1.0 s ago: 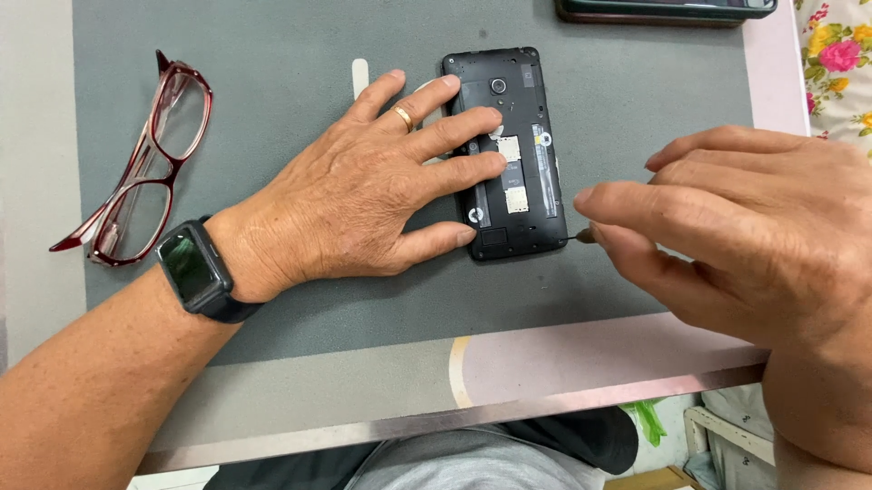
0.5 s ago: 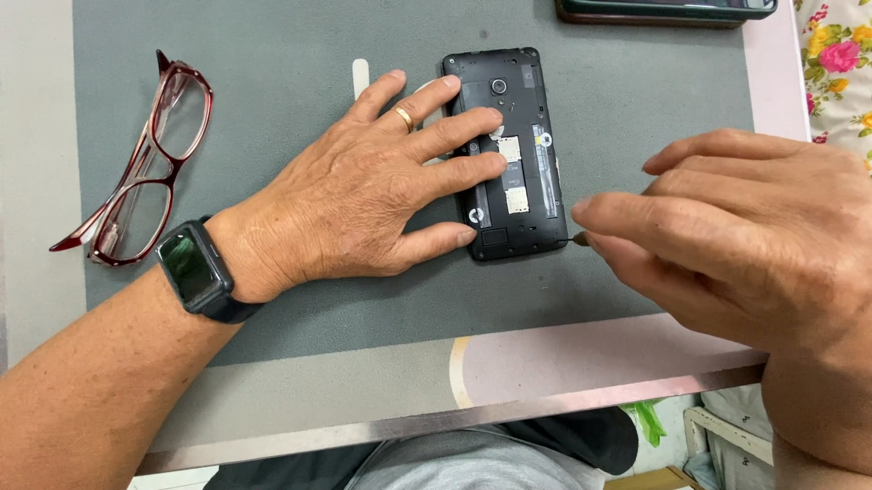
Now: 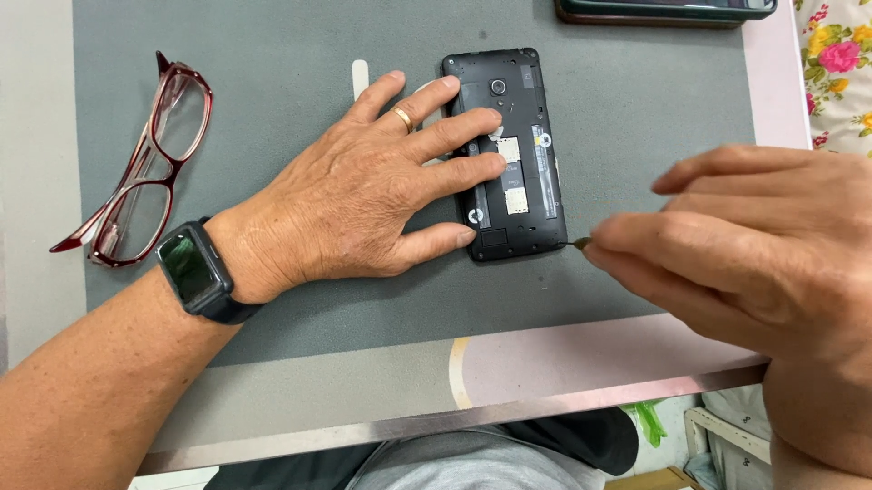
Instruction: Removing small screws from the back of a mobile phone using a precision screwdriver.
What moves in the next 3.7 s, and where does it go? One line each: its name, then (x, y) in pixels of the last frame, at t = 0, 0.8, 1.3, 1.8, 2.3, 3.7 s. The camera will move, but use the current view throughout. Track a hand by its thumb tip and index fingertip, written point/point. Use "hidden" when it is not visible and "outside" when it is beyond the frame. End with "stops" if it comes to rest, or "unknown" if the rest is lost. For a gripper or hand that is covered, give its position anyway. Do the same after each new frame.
precision screwdriver: (582, 244) hidden hidden hidden hidden (634, 242)
right hand: (585, 244)/(613, 237) (625, 258)/(562, 273) (624, 235)/(561, 259) (616, 264)/(556, 279) (618, 251)/(571, 255) (591, 231)/(605, 219)

